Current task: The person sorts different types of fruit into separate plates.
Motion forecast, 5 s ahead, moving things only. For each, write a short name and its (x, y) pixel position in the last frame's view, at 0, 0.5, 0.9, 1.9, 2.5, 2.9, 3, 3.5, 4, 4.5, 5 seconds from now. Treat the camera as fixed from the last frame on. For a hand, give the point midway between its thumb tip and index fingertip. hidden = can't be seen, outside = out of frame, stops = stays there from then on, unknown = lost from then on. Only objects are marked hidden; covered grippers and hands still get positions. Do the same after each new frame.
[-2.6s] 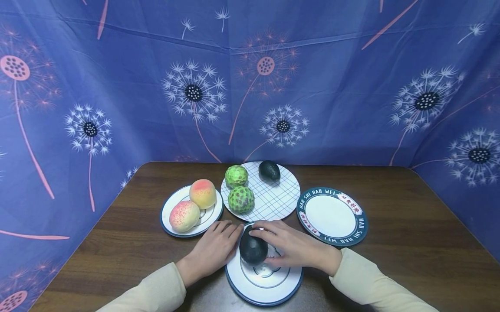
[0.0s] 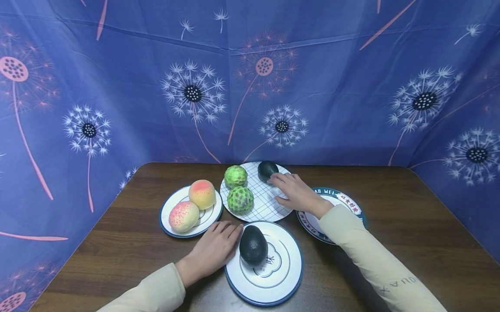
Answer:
right hand: (276, 191) (275, 178) (275, 173) (269, 170) (270, 170) (270, 170) (270, 170) (271, 171) (270, 172) (268, 176) (271, 180)

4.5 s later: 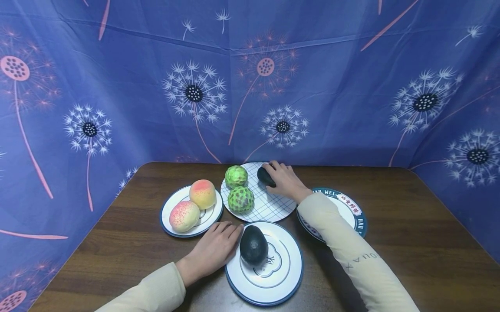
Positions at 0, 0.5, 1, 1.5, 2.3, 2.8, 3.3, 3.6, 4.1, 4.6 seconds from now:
dark green avocado: (266, 177) (270, 180) (272, 186) (274, 194) (276, 211) (277, 222) (277, 231) (277, 233) (274, 238) (274, 239)
right hand: (269, 176) (272, 181) (274, 187) (276, 196) (277, 213) (277, 224) (276, 233) (276, 237) (275, 240) (274, 241)

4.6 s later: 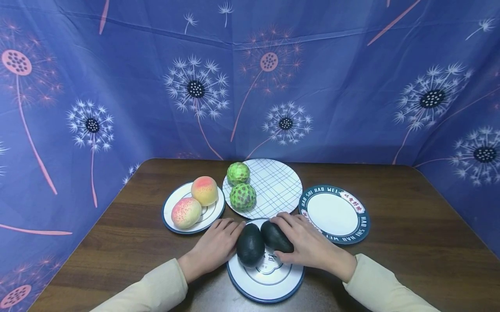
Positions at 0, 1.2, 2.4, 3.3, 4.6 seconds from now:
left hand: (247, 237) (245, 235) (242, 219) (249, 199) (252, 197)
right hand: (276, 239) (278, 236) (302, 217) (345, 205) (369, 210)

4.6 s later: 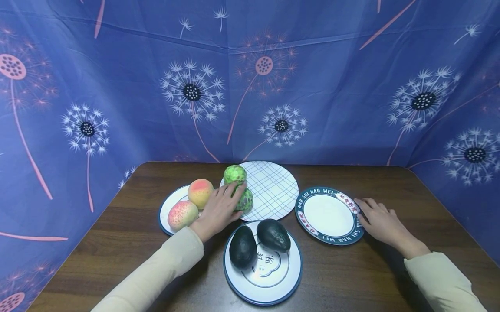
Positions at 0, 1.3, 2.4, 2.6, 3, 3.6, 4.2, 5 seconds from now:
green custard apple with dark spots: (242, 199) (242, 199) (257, 189) (262, 188) (272, 186) (286, 185) (303, 186) (319, 195)
left hand: (248, 199) (249, 201) (265, 192) (269, 191) (280, 189) (295, 188) (312, 189) (328, 199)

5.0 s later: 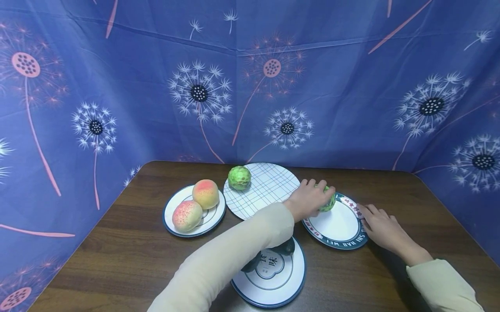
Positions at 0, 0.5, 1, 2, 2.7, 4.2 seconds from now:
left hand: (333, 203) (332, 206) (330, 207) (332, 208) (328, 193) (263, 182)

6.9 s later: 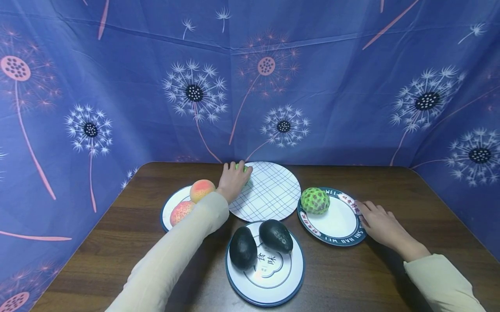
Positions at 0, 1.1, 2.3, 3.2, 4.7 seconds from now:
light green custard apple: (240, 174) (271, 176) (306, 178) (333, 186) (346, 219)
left hand: (248, 176) (281, 181) (317, 183) (347, 197) (352, 228)

